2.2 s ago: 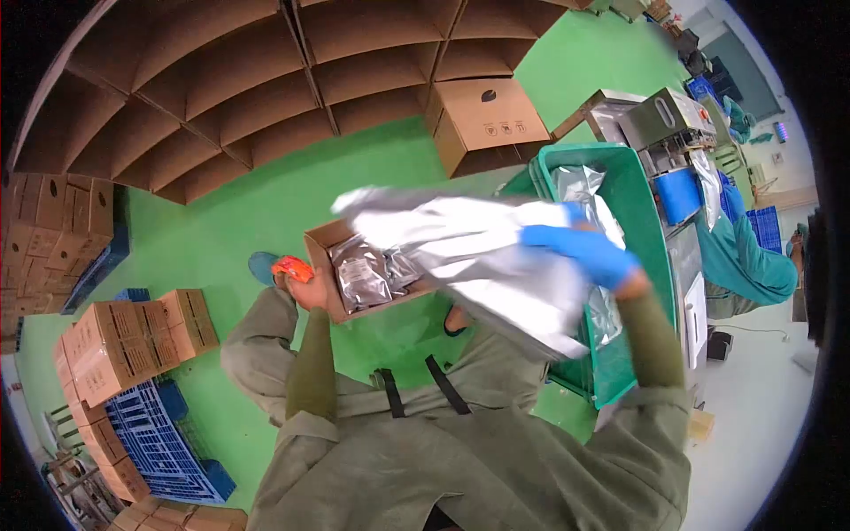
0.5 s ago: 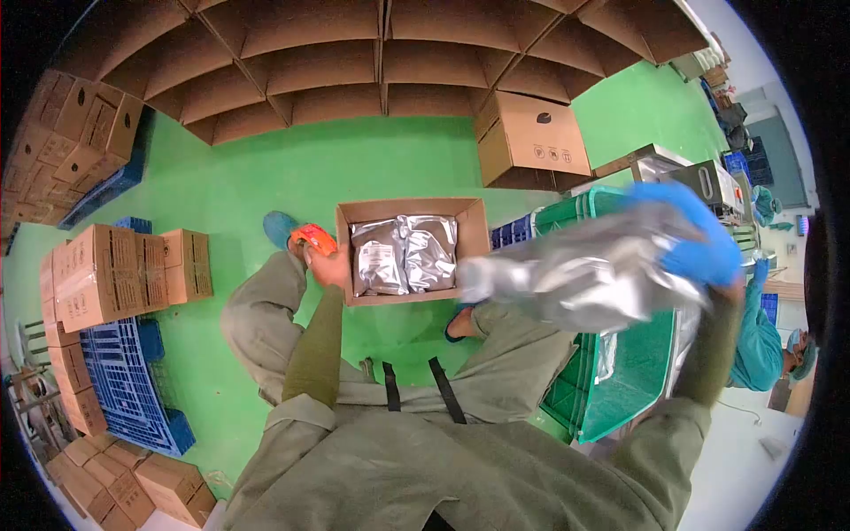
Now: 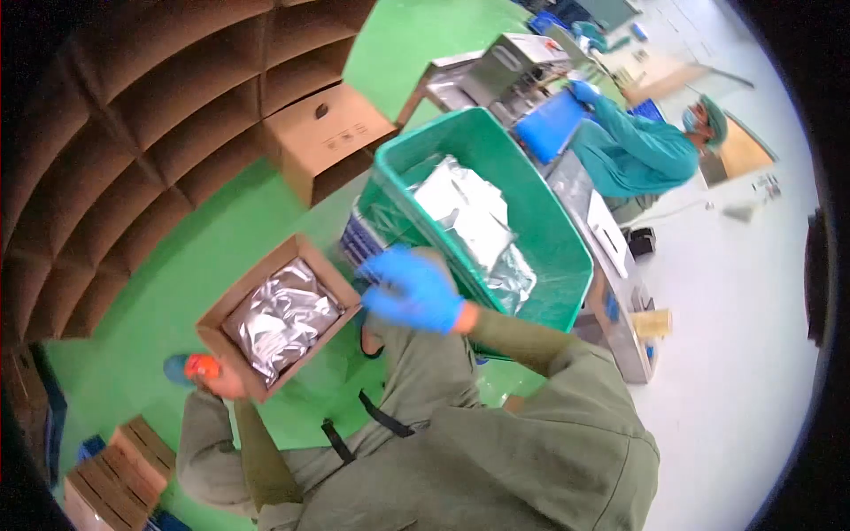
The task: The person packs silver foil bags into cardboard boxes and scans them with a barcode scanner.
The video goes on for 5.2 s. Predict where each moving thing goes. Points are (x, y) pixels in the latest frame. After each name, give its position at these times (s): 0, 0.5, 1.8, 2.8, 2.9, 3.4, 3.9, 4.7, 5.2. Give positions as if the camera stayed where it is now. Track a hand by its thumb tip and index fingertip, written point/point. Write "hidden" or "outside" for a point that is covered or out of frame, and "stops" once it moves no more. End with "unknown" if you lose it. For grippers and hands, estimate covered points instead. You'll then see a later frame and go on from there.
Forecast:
orange tape dispenser: (202, 366) (202, 373) (202, 361) (261, 400) (266, 366) (190, 343) (243, 346) (275, 360) (279, 320)
cardboard box: (279, 319) (281, 317) (269, 320) (288, 333) (284, 336) (296, 328) (268, 330) stops
silver foil bag: (465, 210) (488, 204) (278, 304) (245, 345) (245, 345) (245, 345) hidden hidden hidden
left hand: (211, 361)/(201, 349) (205, 371)/(204, 346) (224, 353)/(199, 359) (282, 393)/(267, 397) (294, 373)/(276, 374) (229, 347)/(209, 348) (250, 359)/(241, 360) (274, 370)/(266, 366) (278, 331)/(271, 333)
right hand: (383, 300)/(381, 276) (488, 212)/(497, 199) (294, 330)/(261, 295) (308, 343)/(294, 298) (311, 349)/(293, 303) (306, 358)/(295, 308) (272, 328)/(257, 292) (269, 329)/(271, 340) (297, 239)/(300, 243)

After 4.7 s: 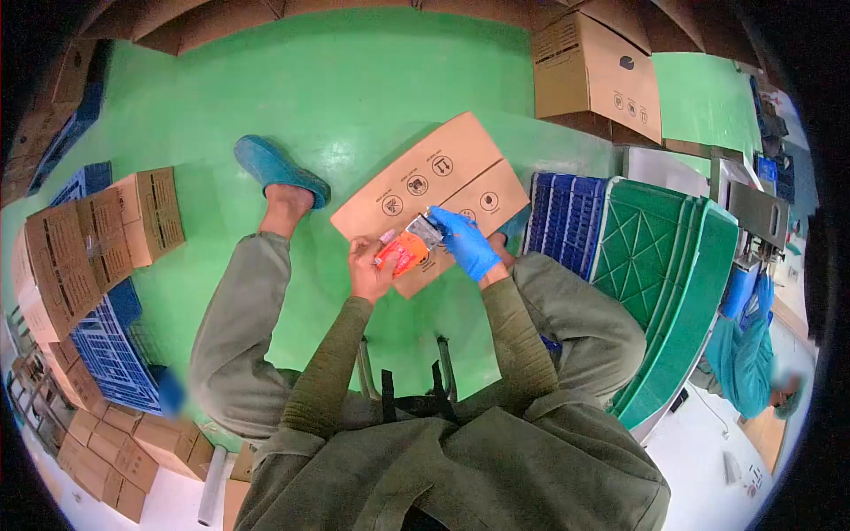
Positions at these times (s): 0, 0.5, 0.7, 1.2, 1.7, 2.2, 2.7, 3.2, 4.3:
orange tape dispenser: (409, 244) (452, 207) (451, 206) (379, 267) (352, 266) (324, 173) (325, 206) (218, 288) (275, 247)
cardboard box: (432, 202) (431, 198) (431, 200) (428, 205) (429, 200) (427, 200) (417, 216) (417, 216) hidden
cardboard box: (596, 77) (596, 77) (596, 77) (596, 77) (596, 77) (596, 77) (577, 95) (553, 46) (454, 209)
silver foil bag: hidden hidden hidden hidden hidden hidden hidden (718, 342) (692, 331)
left hand: (397, 253)/(388, 239) (443, 219)/(427, 211) (447, 214)/(432, 207) (370, 286)/(355, 272) (353, 256)/(346, 278) (354, 188)/(335, 181) (358, 217)/(331, 206) (272, 297)/(250, 287) (319, 260)/(306, 236)
right hand: (436, 209)/(423, 219) (523, 141)/(521, 147) (501, 151)/(506, 155) (462, 136)/(510, 128) (371, 215)/(408, 174) (517, 172)/(524, 179) (569, 101)/(566, 101) (577, 203)/(563, 205) (685, 356)/(698, 344)

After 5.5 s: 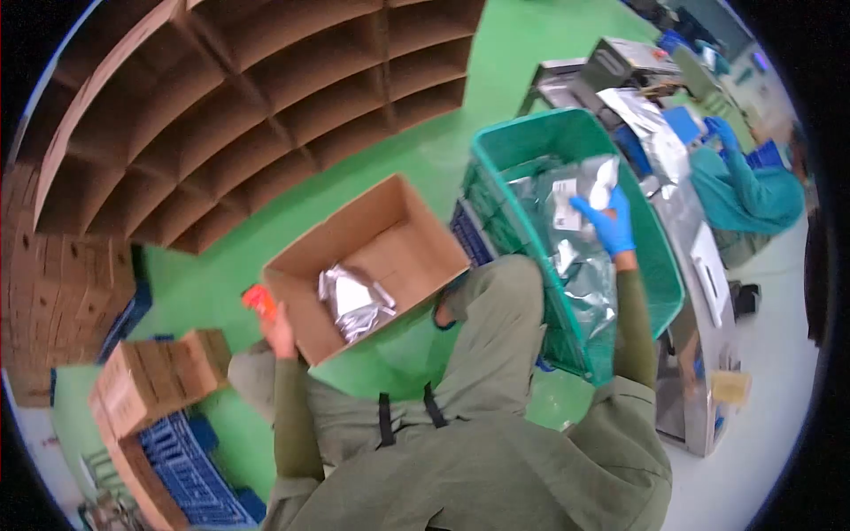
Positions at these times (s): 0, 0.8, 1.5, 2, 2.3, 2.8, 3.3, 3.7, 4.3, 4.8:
silver foil bag: (582, 195) (408, 261) (408, 261) (408, 261) (408, 261) (408, 261) hidden hidden hidden hidden
silver foil bag: hidden (560, 213) (524, 159) (359, 293) (359, 293) (359, 293) (359, 293) hidden hidden hidden
silver foil bag: hidden hidden hidden (624, 288) (585, 306) (589, 270) (380, 241) (404, 266) (404, 266) hidden
silver foil bag: hidden hidden hidden hidden (702, 127) (702, 127) (702, 127) (702, 127) (562, 145) (358, 292)
right hand: (577, 206)/(589, 189) (577, 231)/(591, 220) (571, 207)/(565, 139) (550, 272)/(562, 248) (589, 294)/(608, 283) (584, 264)/(605, 237) (408, 247)/(411, 221) (657, 197)/(675, 203) (607, 160)/(608, 106) (459, 276)/(462, 265)

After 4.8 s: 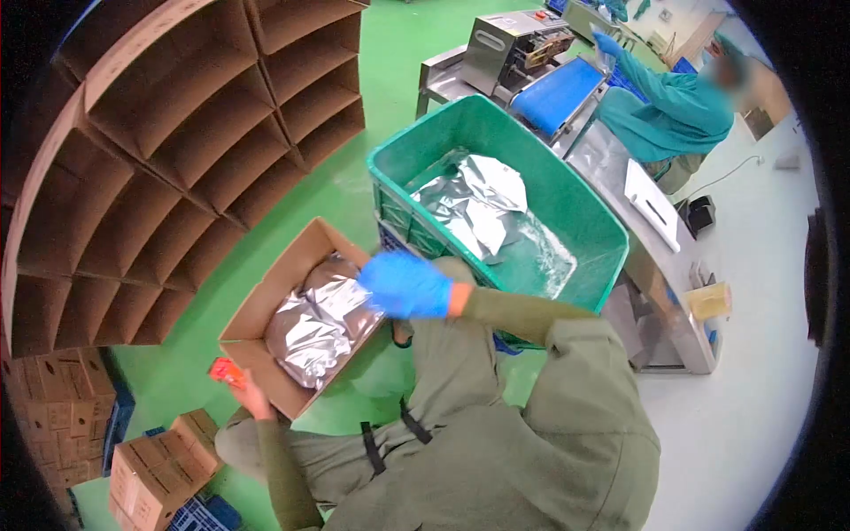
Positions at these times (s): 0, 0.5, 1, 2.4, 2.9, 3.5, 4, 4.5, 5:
orange tape dispenser: (227, 372) (226, 371) (226, 372) (228, 368) (222, 369) (256, 404) (290, 296) (267, 311) (264, 317)
cardboard box: (305, 319) (310, 320) (310, 320) (302, 322) (301, 320) (326, 314) (314, 309) (325, 317) (305, 315)
silver foil bag: (494, 183) (488, 184) (473, 188) (323, 326) (329, 326) (329, 326) (329, 326) (329, 326) hidden
left hand: (245, 369)/(237, 363) (244, 372)/(237, 367) (244, 373)/(239, 368) (254, 363)/(233, 373) (250, 365)/(224, 369) (286, 391)/(253, 412) (313, 314)/(289, 310) (286, 325)/(258, 314) (266, 335)/(257, 328)
right hand: (384, 298)/(384, 286) (507, 204)/(512, 199) (475, 207)/(487, 176) (314, 330)/(292, 292) (280, 325)/(259, 289) (352, 319)/(331, 279) (350, 358)/(337, 308) (338, 355)/(337, 316) (287, 314)/(275, 281)

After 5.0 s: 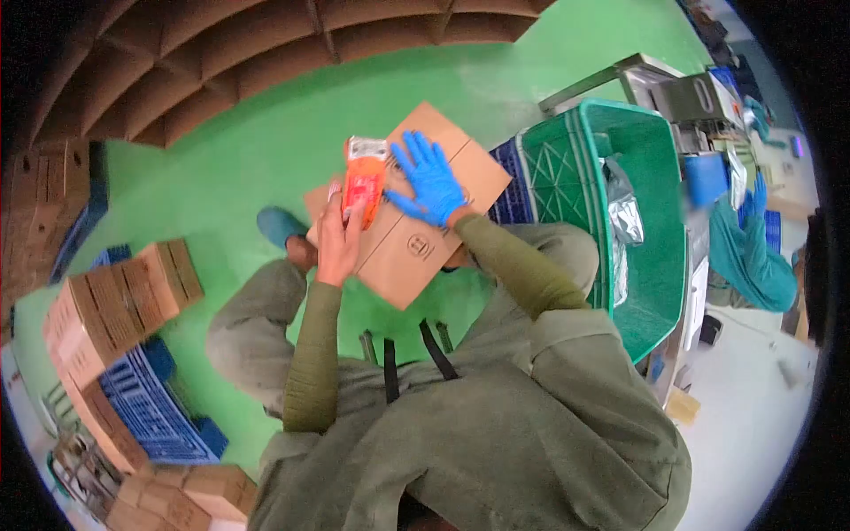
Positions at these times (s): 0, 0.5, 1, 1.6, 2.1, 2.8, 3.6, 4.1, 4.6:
orange tape dispenser: (364, 179) (385, 252) (421, 212) (365, 273) (345, 292) (302, 235) (325, 148) (282, 143) (137, 259)
cardboard box: (414, 202) (408, 208) (410, 207) (401, 209) (403, 217) (403, 205) (395, 203) stops
cardboard box: hidden hidden hidden hidden hidden hidden hidden outside (442, 172)
left hand: (357, 204)/(342, 187) (378, 267)/(367, 264) (417, 226)/(401, 228) (373, 275)/(363, 273) (340, 303)/(328, 311) (314, 235)/(305, 230) (327, 160)/(329, 158) (287, 153)/(288, 156) (127, 272)/(151, 240)
right hand: (390, 189)/(398, 141) (420, 218)/(408, 218) (496, 117)/(492, 126) (437, 119)/(465, 125) (372, 179)/(417, 135) (464, 173)/(487, 180) unknown

